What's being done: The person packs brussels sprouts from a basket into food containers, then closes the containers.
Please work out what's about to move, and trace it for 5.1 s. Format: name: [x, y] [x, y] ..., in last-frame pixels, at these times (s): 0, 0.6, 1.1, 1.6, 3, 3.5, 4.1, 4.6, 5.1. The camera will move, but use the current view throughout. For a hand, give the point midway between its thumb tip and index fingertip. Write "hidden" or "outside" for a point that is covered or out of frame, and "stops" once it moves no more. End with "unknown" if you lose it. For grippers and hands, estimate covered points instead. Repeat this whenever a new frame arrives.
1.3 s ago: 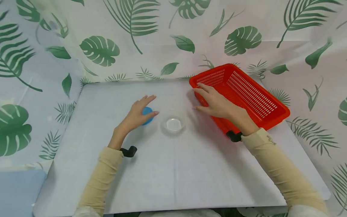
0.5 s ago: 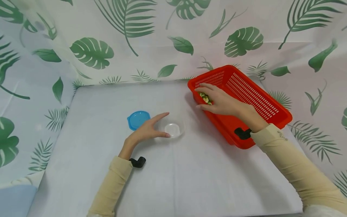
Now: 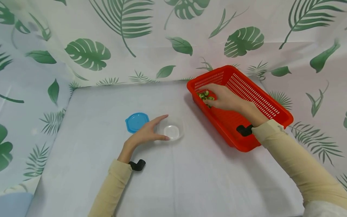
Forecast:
green brussels sprout: hidden hidden [205, 99] [204, 100] [208, 96] [205, 99] [194, 104] [186, 108] [178, 110]
clear plastic food container: [171, 130] [171, 130] [171, 130] [171, 130] [171, 130] [172, 129] [171, 129] [169, 127] [165, 125]
left hand: [174, 127] [175, 127] [174, 127] [174, 127] [175, 127] [175, 127] [175, 126] [172, 124] [169, 121]
right hand: [208, 97] [212, 97] [210, 99] [209, 100] [213, 96] [210, 98] [199, 105] [191, 109] [182, 111]

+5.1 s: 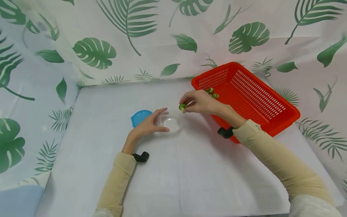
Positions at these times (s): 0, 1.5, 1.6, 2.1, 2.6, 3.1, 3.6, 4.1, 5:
green brussels sprout: [183, 107] [165, 118] stops
right hand: [187, 108] [169, 119] [169, 119] [169, 118] [170, 119] [174, 114] [178, 107] [189, 102] [205, 92]

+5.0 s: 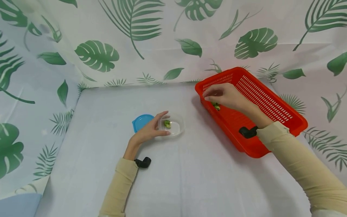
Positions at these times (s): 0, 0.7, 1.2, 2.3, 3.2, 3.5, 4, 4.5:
green brussels sprout: hidden hidden hidden [219, 102] [218, 101] [217, 99] [214, 96] [213, 95]
right hand: [210, 97] [221, 98] [224, 100] [223, 102] [223, 101] [222, 100] [219, 97] [218, 95]

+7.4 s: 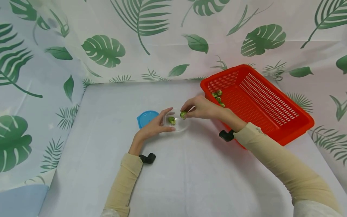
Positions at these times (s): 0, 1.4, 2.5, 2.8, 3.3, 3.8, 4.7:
green brussels sprout: [183, 115] [172, 124] stops
right hand: [189, 115] [177, 125] [175, 126] [175, 126] [178, 125] [182, 121] [193, 113]

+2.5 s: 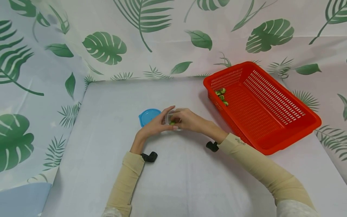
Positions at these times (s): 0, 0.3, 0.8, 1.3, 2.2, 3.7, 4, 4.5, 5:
right hand: [177, 125] [177, 125] [180, 124] [185, 120] [196, 112] [228, 97] stops

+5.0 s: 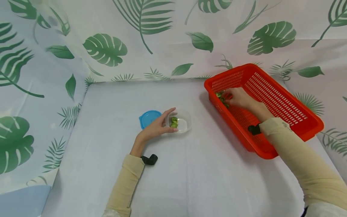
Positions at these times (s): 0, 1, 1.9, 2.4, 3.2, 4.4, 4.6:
green brussels sprout: hidden [222, 100] [222, 99] [225, 94] [227, 91] [198, 105] [194, 108]
right hand: [228, 100] [226, 100] [226, 100] [231, 94] [232, 92] [202, 106] [199, 109]

